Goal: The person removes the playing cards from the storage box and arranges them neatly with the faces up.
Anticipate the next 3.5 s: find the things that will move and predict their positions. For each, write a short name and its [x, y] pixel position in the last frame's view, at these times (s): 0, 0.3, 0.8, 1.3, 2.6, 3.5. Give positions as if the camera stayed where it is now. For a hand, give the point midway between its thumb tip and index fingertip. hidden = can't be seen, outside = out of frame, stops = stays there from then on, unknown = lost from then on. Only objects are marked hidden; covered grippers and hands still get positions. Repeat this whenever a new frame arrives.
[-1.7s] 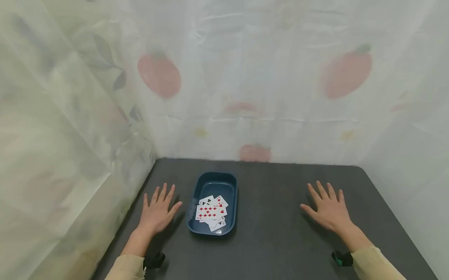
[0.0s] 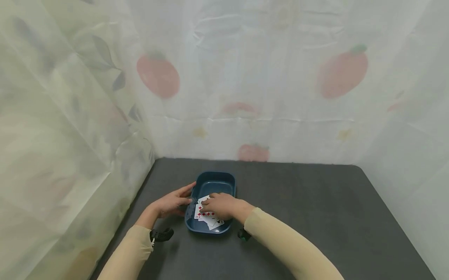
high diamonds playing card: [202, 212] [204, 211] [212, 212] [211, 210] [220, 196] [269, 182]
right hand: [201, 214] [203, 217] [207, 213] [207, 211] [216, 197] [265, 183]

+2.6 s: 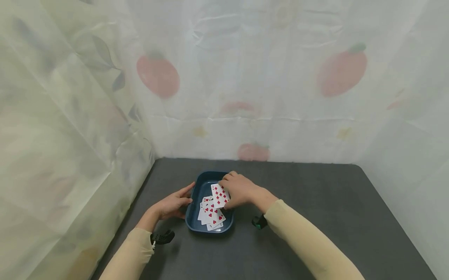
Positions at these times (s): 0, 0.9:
high diamonds playing card: [220, 195] [269, 181]
right hand: [216, 196] [265, 182]

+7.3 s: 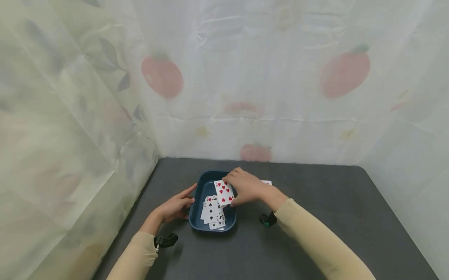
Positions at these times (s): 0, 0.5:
seven of hearts playing card: [224, 193] [270, 181]
right hand: [221, 192] [267, 182]

